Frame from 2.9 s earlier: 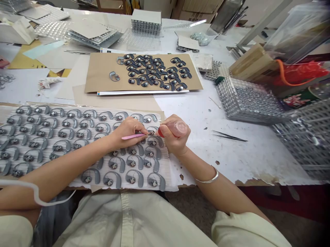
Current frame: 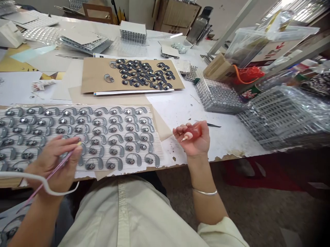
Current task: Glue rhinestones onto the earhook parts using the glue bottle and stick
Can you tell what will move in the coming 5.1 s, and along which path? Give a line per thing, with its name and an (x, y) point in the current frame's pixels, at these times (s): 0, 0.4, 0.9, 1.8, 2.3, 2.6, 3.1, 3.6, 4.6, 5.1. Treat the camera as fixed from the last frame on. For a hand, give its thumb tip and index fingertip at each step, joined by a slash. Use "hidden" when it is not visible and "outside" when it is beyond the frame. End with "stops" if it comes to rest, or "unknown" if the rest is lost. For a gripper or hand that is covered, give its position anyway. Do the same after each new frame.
pink applicator stick: (53, 173) (150, 163) (152, 166) (149, 155) (148, 142) (137, 100) (130, 123) (141, 145) (143, 150) (144, 150)
red glue squeeze bottle: (192, 133) (191, 144) (191, 146) (191, 145) (192, 145) (202, 127) (171, 108) (171, 107) (160, 120) (159, 120)
left hand: (77, 150)/(74, 147) (141, 159)/(145, 159) (146, 165)/(146, 161) (141, 152)/(143, 148) (141, 140)/(144, 138) (137, 110)/(140, 116) (141, 124)/(142, 124) (142, 137)/(147, 137) (143, 142)/(145, 142) (143, 144)/(145, 143)
right hand: (206, 119)/(191, 127) (204, 134)/(189, 138) (205, 136)/(189, 139) (205, 135)/(189, 139) (204, 134)/(190, 138) (212, 114)/(195, 121) (178, 94)/(167, 106) (165, 106)/(169, 104) (154, 118)/(154, 118) (152, 120)/(153, 119)

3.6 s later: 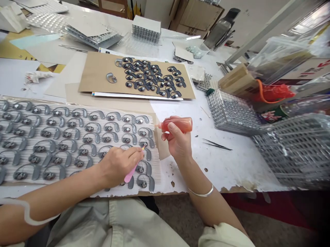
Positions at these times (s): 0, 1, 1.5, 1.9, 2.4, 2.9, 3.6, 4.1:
red glue squeeze bottle: (176, 125) (162, 139) (160, 140) (161, 139) (161, 140) (161, 140) (163, 140) (169, 140)
right hand: (170, 123)/(175, 120) (154, 136)/(154, 135) (151, 137)/(153, 136) (151, 137)/(153, 138) (152, 137)/(154, 137) (152, 138)/(154, 135) (153, 137)/(155, 137) (161, 135)/(161, 138)

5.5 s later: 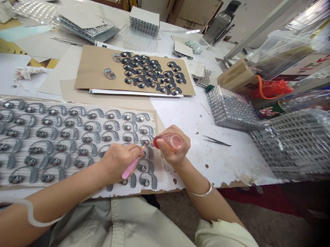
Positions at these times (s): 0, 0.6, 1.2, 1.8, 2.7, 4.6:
pink applicator stick: (133, 164) (130, 158) (128, 154) (128, 153) (128, 152) (93, 183)
red glue squeeze bottle: (169, 142) (168, 143) (167, 144) (169, 144) (165, 144) (202, 128)
left hand: (138, 155)/(141, 155) (137, 152)/(141, 151) (139, 150)/(141, 150) (137, 150)/(140, 150) (138, 149)/(141, 149) (118, 170)/(120, 166)
right hand: (157, 139)/(160, 140) (156, 140)/(160, 141) (156, 140)/(158, 142) (159, 141)/(161, 143) (154, 141)/(157, 142) (230, 110)/(199, 121)

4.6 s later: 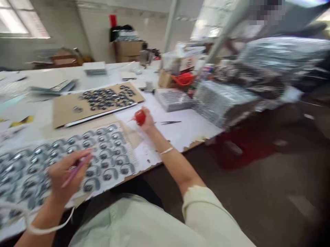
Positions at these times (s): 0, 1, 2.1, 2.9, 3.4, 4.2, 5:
pink applicator stick: (76, 171) (111, 176) (111, 175) stops
red glue squeeze bottle: (140, 117) (122, 143) (121, 144) (122, 143) (123, 145) (129, 144) (124, 144)
left hand: (93, 160)/(92, 156) (112, 163)/(114, 165) stops
right hand: (142, 103)/(138, 114) (117, 142)/(120, 141) (115, 143)/(118, 142) (116, 142)/(119, 144) (114, 143)/(119, 144) (122, 142)/(125, 143) (118, 142)/(122, 143)

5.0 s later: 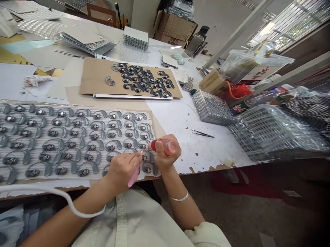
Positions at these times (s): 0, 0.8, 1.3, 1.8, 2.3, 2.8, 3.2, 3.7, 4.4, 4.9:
pink applicator stick: (135, 171) (136, 169) (132, 158) (129, 155) (128, 154) (128, 154) (128, 154) (128, 153) (128, 153) (121, 171)
red glue squeeze bottle: (163, 146) (164, 149) (164, 148) (164, 149) (162, 150) (162, 149) (162, 150) (160, 150) (167, 149) (180, 155)
left hand: (139, 160)/(142, 161) (140, 159)/(142, 160) (138, 154)/(139, 155) (135, 153)/(138, 152) (136, 152)/(138, 151) (135, 152)/(137, 151) (135, 152)/(137, 151) (135, 151)/(137, 152) (135, 152)/(137, 152) (130, 164)/(134, 161)
right hand: (157, 140)/(159, 143) (156, 142)/(158, 147) (156, 143)/(158, 147) (155, 143)/(157, 148) (153, 145)/(155, 148) (155, 144)/(156, 148) (154, 144)/(156, 147) (152, 145)/(154, 147) (165, 143)/(163, 146) (189, 141)/(181, 147)

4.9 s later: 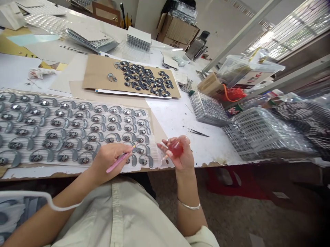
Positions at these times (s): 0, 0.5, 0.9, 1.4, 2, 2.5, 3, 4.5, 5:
pink applicator stick: (120, 160) (127, 172) (128, 172) (129, 172) (129, 171) (129, 172) (126, 174) (126, 168) (126, 168)
red glue squeeze bottle: (175, 148) (172, 143) (164, 142) (157, 144) (155, 144) (156, 145) (158, 146) stops
left hand: (129, 154)/(133, 151) (133, 161)/(138, 161) (133, 161)/(137, 161) (133, 162)/(136, 161) (132, 161)/(136, 161) (133, 161)/(136, 161) (132, 161)/(137, 161) (133, 157)/(135, 160) (134, 157)/(135, 160)
right hand: (184, 136)/(176, 142) (183, 131)/(175, 137) (166, 137)/(163, 137) (150, 140)/(152, 139) (149, 140)/(151, 140) (150, 140)/(152, 140) (150, 142)/(153, 143) (154, 142)/(156, 142) (152, 142)/(156, 142)

